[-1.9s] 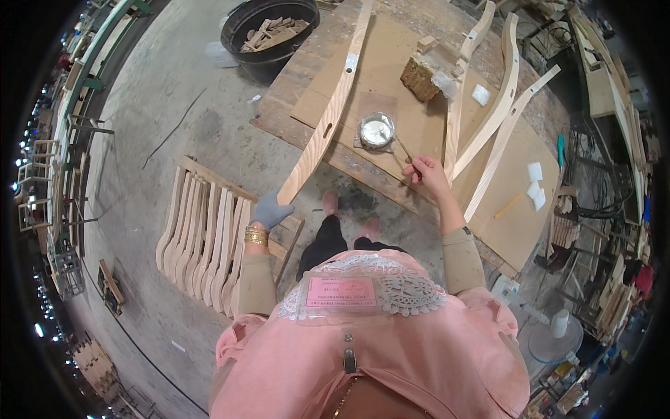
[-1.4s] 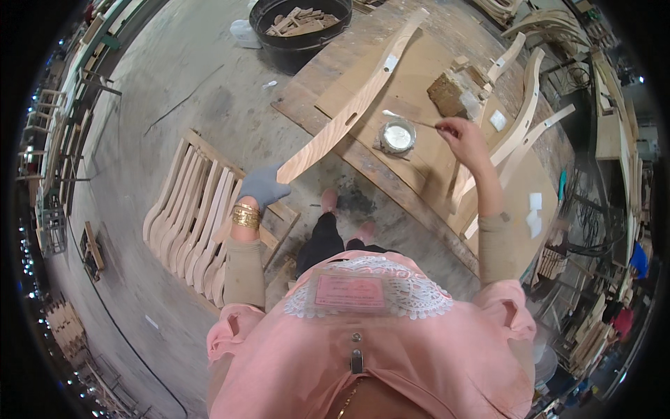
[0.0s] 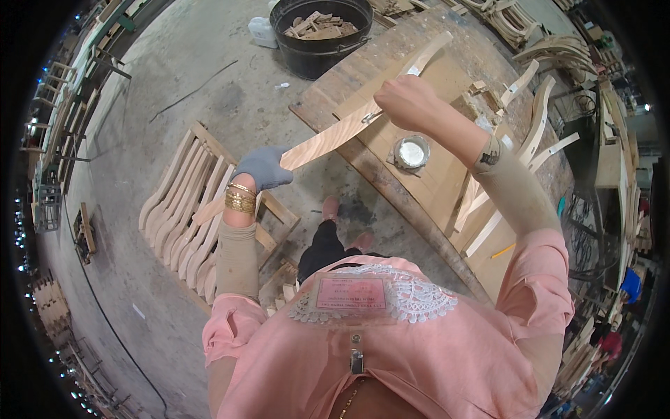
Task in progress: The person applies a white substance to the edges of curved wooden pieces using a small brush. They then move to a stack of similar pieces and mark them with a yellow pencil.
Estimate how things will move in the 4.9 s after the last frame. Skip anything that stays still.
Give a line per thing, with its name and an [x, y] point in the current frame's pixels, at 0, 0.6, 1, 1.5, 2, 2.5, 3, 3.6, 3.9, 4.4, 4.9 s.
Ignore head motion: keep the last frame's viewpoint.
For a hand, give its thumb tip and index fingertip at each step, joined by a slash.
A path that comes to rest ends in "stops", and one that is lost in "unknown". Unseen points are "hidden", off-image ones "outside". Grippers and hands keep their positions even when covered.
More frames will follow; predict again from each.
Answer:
curved wooden piece with slot and white patch: [356, 124] [355, 118] [358, 119] [356, 128] [355, 132] [354, 137] [353, 129] [351, 124] [351, 122] [353, 121] [357, 123]
small thin brush: [374, 114] [377, 104] [393, 109] [427, 120] [422, 95] [427, 100] [437, 122] [408, 96] [414, 96] [417, 93] [426, 81]
left hand: [285, 176]/[291, 155] [285, 172]/[288, 157] [283, 176]/[288, 158] [292, 189]/[296, 168] [294, 191]/[297, 170] [290, 190]/[292, 168] [287, 185]/[291, 162] stops
right hand: [398, 104]/[397, 107] [395, 90]/[394, 93] [426, 103]/[420, 103] [447, 138]/[443, 140] [439, 113]/[434, 115] [442, 119]/[442, 118] [454, 140]/[452, 141] [418, 110]/[420, 109] [424, 112]/[427, 109] [428, 109]/[431, 106] [432, 102]/[432, 99]

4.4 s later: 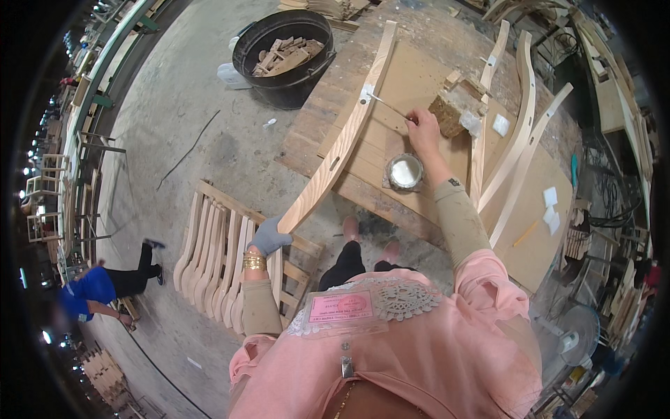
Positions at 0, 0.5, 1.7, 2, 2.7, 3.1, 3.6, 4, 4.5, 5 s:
small thin brush: [392, 107] [396, 93] [436, 171] [436, 171] [436, 171] [436, 171] [436, 171] [436, 171] [436, 171] hidden
left hand: [291, 238]/[290, 217] [295, 236]/[295, 214] [331, 297]/[385, 275] [398, 299]/[464, 281] [529, 302]/[553, 270] [528, 338]/[538, 300] [398, 300]/[386, 287] [377, 327]/[371, 322] [367, 325]/[361, 321] [370, 358]/[369, 355]
right hand: [407, 120]/[410, 116] [408, 113]/[408, 109] [447, 183]/[458, 187] [467, 229]/[472, 229] [515, 220]/[514, 218] [525, 201]/[522, 204] [522, 194]/[527, 204] [516, 219]/[518, 226] [540, 199]/[541, 191] [351, 246]/[349, 238]

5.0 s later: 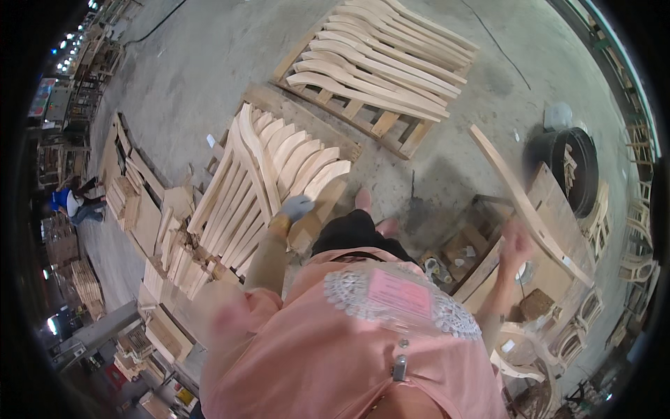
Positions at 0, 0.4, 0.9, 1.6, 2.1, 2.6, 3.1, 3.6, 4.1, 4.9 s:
yellow pencil: hidden [452, 147] [445, 71] [413, 25] hidden hidden hidden [253, 32] [266, 63] [308, 91]
left hand: [315, 204]/[312, 202] [301, 226]/[301, 231] [303, 168]/[304, 172] [289, 170]/[292, 172] [179, 87]/[176, 84] [206, 33]/[207, 33] [204, 16]/[205, 18] outside [299, 25]/[315, 22] [338, 68]/[357, 67]
right hand: [514, 223]/[514, 220] [459, 153]/[462, 159] [446, 88]/[447, 88] [426, 30]/[425, 39] outside unknown

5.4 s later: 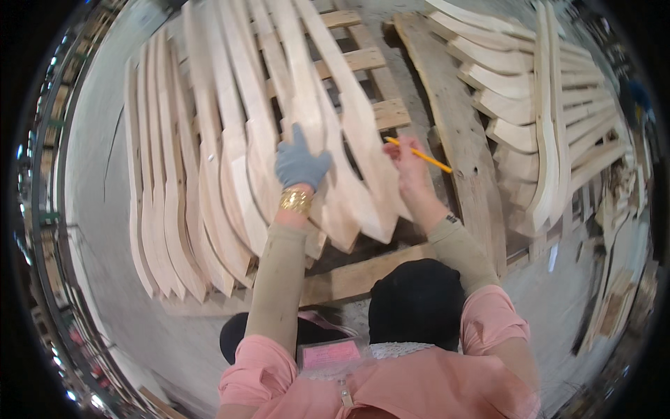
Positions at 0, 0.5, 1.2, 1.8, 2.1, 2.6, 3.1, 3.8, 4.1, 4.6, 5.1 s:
yellow pencil: [419, 154] [418, 133] [379, 78] [380, 79] [386, 79] [396, 82] [456, 105] [341, 85] [331, 86] [323, 85] [323, 85]
curved wooden chair leg: [306, 105] [306, 105] [306, 105] [306, 105] [306, 105] [312, 99] [356, 107] [365, 134] stops
left hand: [326, 153]/[294, 125] [350, 153]/[312, 114] [347, 157]/[312, 116] [348, 157]/[312, 116] [349, 156]/[312, 116] [333, 145]/[290, 119] [377, 129]/[338, 112] [392, 163]/[346, 133] [386, 166]/[342, 135] stops
right hand: [401, 134]/[397, 142] [395, 118]/[395, 126] [358, 87]/[363, 91] [359, 87]/[367, 93] [361, 87]/[366, 91] [368, 70]/[369, 75] [429, 86]/[431, 93] [324, 95]/[332, 93] [325, 91]/[329, 90] stops

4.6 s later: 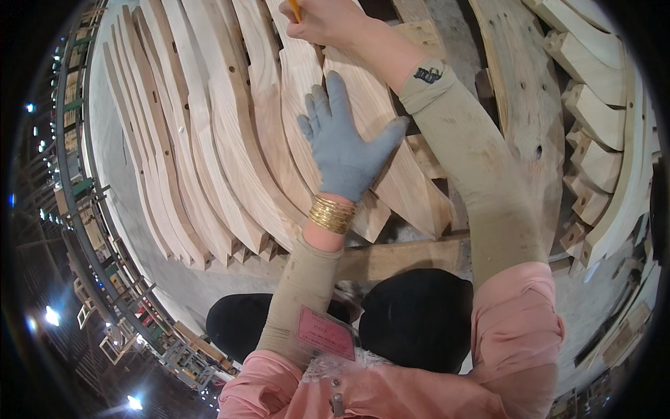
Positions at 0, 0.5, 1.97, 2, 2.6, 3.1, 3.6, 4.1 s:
yellow pencil: [295, 10] [295, 10] [270, 25] [271, 25] [271, 28] [273, 27] outside [410, 105]
curved wooden chair leg: [224, 84] [224, 84] [224, 84] [224, 84] [224, 84] [224, 84] [224, 84] [230, 101]
left hand: [402, 127]/[330, 78] [402, 127]/[328, 78] [353, 123]/[296, 98] [353, 123]/[296, 98] unknown
right hand: [293, 20]/[299, 19] [294, 22]/[301, 20] [259, 39]/[270, 34] [259, 39]/[270, 34] [259, 40]/[267, 35] [259, 38]/[268, 34] outside [383, 93]/[382, 75]

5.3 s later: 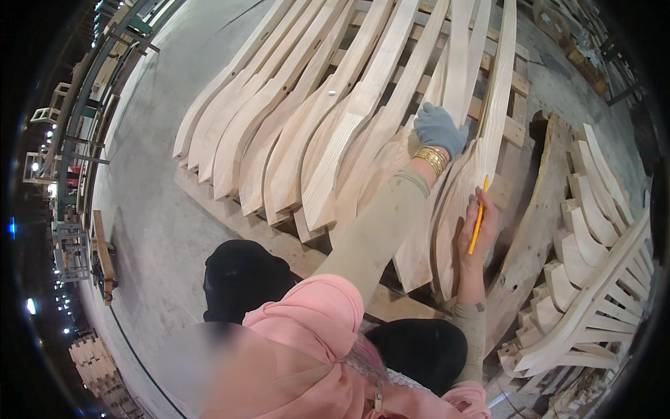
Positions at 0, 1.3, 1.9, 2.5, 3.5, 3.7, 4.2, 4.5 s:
yellow pencil: [478, 216] [413, 87] [418, 86] [414, 85] [452, 109] [430, 96] [419, 95] [416, 94]
curved wooden chair leg: [448, 131] [463, 133] stops
left hand: [464, 128]/[435, 115] [374, 122]/[368, 94] [375, 121]/[369, 92] [374, 121]/[369, 92] [383, 137]/[364, 89] stops
right hand: [475, 205]/[481, 190] [385, 86]/[393, 94] [389, 84]/[397, 91] [388, 83]/[394, 91] [421, 105]/[434, 115] [408, 99]/[414, 104] [402, 103]/[408, 107] [400, 103]/[409, 107]

